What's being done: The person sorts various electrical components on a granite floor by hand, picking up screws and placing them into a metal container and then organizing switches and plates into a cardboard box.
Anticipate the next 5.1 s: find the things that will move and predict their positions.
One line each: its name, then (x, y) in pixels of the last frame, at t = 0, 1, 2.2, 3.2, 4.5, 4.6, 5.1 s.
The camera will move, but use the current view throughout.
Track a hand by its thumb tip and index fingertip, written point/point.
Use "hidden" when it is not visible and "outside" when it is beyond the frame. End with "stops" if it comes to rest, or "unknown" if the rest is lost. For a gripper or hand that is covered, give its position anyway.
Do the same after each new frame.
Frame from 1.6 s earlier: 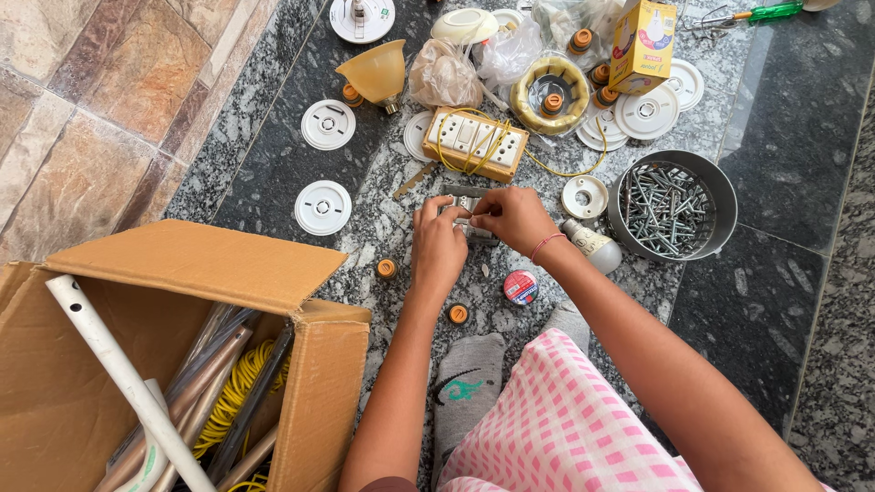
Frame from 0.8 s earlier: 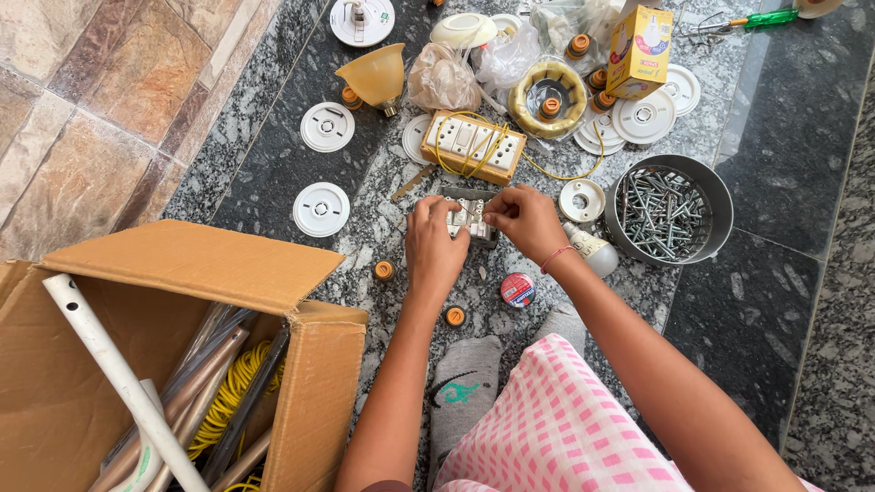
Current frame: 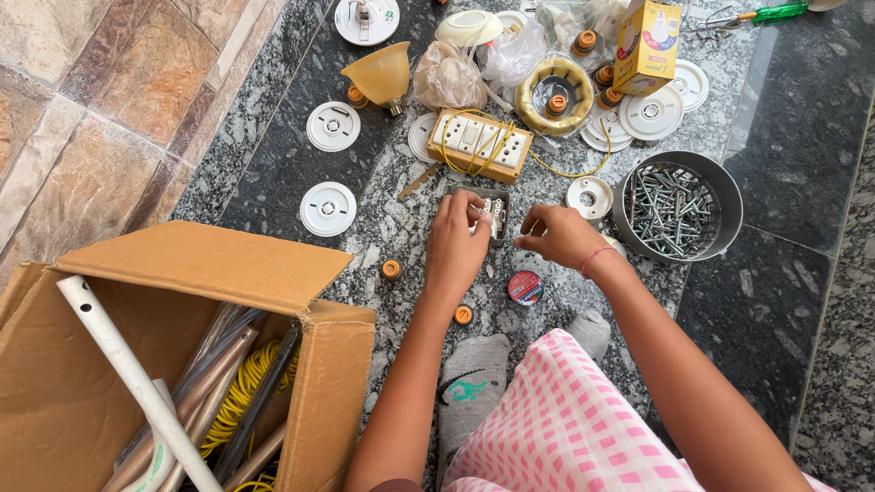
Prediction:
white light bulb: (614, 247) hidden (555, 180) (612, 193) stops
red tape roll: (525, 287) (527, 204) (572, 218) stops
white round bulb holder: (589, 197) (589, 189) (626, 229) stops
left hand: (486, 215)/(476, 205) (453, 273)/(424, 249) (426, 223)/(403, 201) (617, 226)/(575, 163) (774, 59)/outside (751, 45)/outside outside
right hand: (518, 245)/(528, 234) (549, 220)/(563, 195) (570, 190)/(578, 177) (679, 173)/(682, 140) outside (817, 53)/outside outside

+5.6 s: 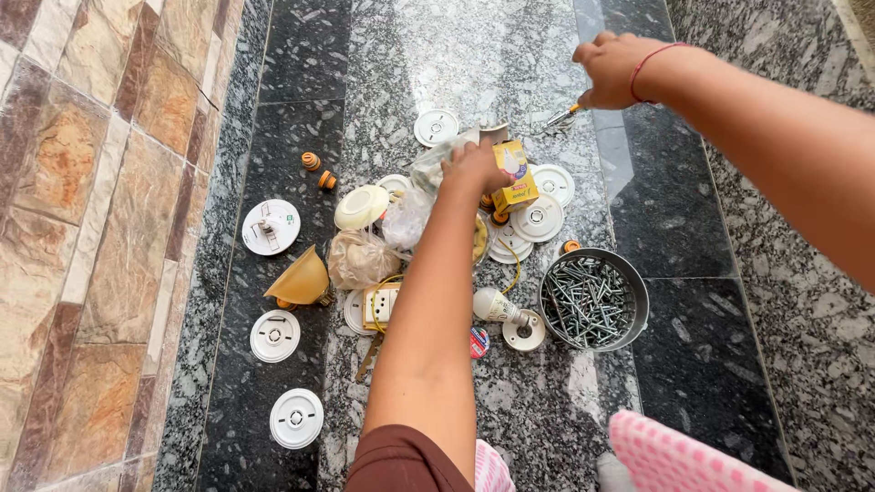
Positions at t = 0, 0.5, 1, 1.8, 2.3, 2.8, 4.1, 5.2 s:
white light bulb: (496, 306) (496, 306) (496, 306) (496, 306) (496, 306) (496, 306) (496, 306) (181, 349)
yellow bulb carton: (513, 175) (487, 175) (476, 164) (442, 163) (252, 156) outside hidden outside
left hand: (510, 186)/(482, 143) (460, 168)/(432, 149) (465, 138)/(462, 127) (419, 119)/(435, 110) (239, 164)/(180, 105) outside outside (231, 368)/(182, 331)
right hand: (581, 107)/(579, 58) (465, 184)/(508, 149) (482, 193)/(490, 146) (444, 190)/(449, 137) (244, 169)/(257, 141) outside outside (165, 363)/(175, 297)

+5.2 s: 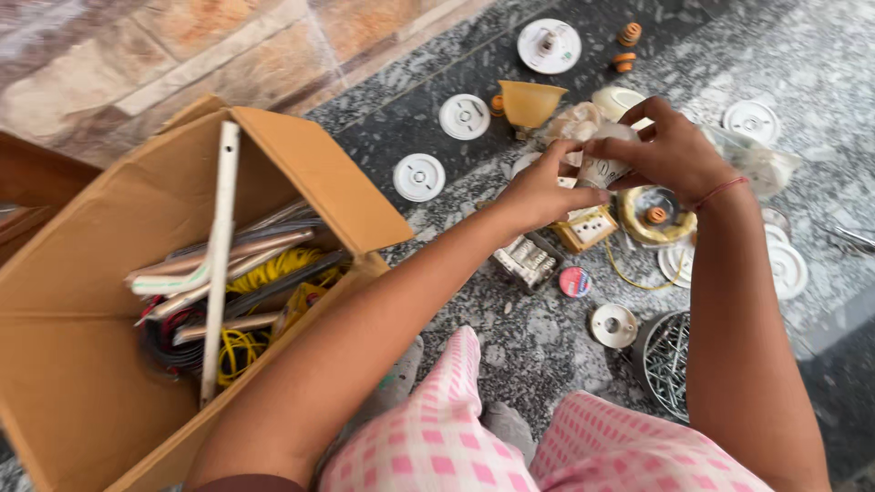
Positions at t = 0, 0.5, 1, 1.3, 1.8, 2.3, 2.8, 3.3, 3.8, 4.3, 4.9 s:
white light bulb: (604, 156) (369, 93) (357, 276) (384, 298) (271, 260) stops
white round slotted plate: (465, 116) (465, 116) (465, 116) (465, 116) (465, 116) (465, 116) (465, 116) (465, 116) (465, 125) (489, 152) (477, 166)
metal screw: (501, 146) (501, 146) (501, 146) (501, 146) (501, 146) (501, 146) (501, 146) (501, 146) (505, 150) (510, 154) (559, 145)
left hand: (603, 199)/(583, 146) (384, 154)/(352, 78) (339, 288)/(332, 259) (371, 291)/(365, 270) (352, 179)/(356, 182) (490, 137)/(483, 93) (478, 130)/(473, 106) (476, 164)/(479, 140) (479, 175)/(482, 167) (467, 182)/(474, 173) (560, 127)/(559, 127)
right hand: (596, 153)/(623, 126) (349, 96)/(379, 43) (329, 278)/(347, 238) (376, 275)/(391, 260) (351, 222)/(358, 211) (488, 101)/(495, 101) (506, 122)/(498, 116) (511, 151)/(499, 134) (488, 158)/(489, 146) (515, 159)/(514, 151) (568, 146)/(574, 130)

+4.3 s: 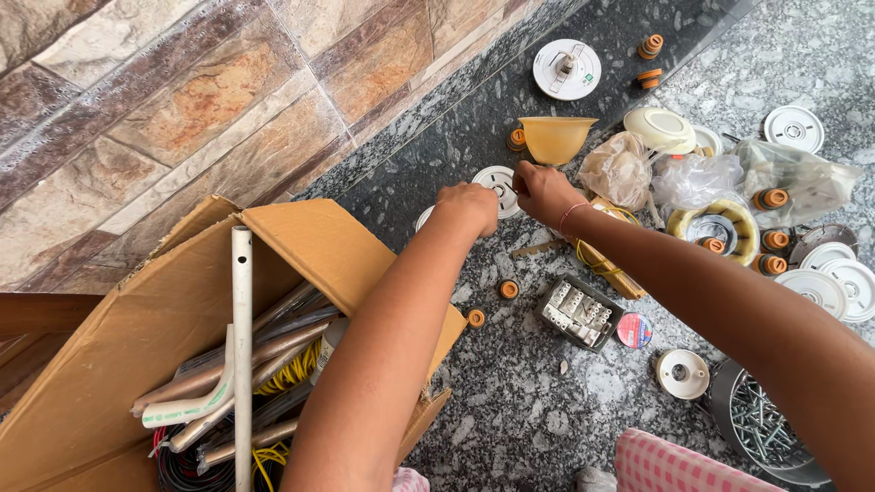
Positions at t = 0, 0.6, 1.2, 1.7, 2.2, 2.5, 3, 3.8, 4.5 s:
white round slotted plate: (498, 191) (478, 198) (478, 198) (478, 198) (444, 184) (434, 186) (440, 215) (468, 235) (488, 260)
white round slotted plate: (425, 219) (425, 219) (425, 219) (425, 219) (425, 219) (390, 213) (381, 218) (459, 235) (488, 265)
metal screw: (515, 186) (588, 187) (838, 368) hidden hidden hidden hidden hidden hidden
left hand: (477, 226)/(481, 212) (585, 169)/(583, 169) (825, 361)/(818, 352) (612, 265)/(619, 264) (415, 250)/(400, 244) (391, 224)/(354, 227) (386, 234)/(352, 235) (422, 236)/(438, 226) (470, 254)/(474, 235)
right hand: (524, 194)/(523, 186) (601, 195)/(607, 177) (835, 390)/(843, 373) (739, 317)/(748, 305) (434, 218)/(443, 157) (432, 216)/(431, 162) (433, 234)/(443, 175) (474, 217)/(487, 205) (498, 275)/(503, 250)

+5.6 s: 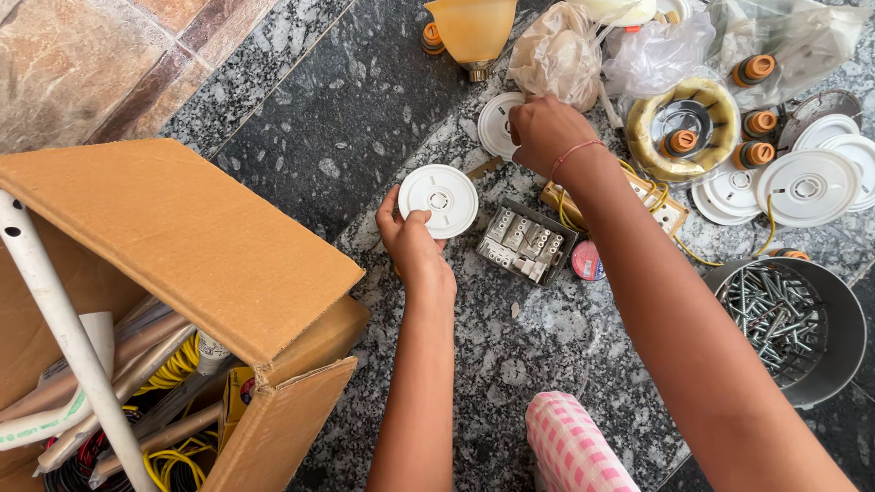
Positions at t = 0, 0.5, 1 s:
right hand: (522, 153)/(524, 141) (513, 168)/(523, 151) (494, 180)/(504, 160)

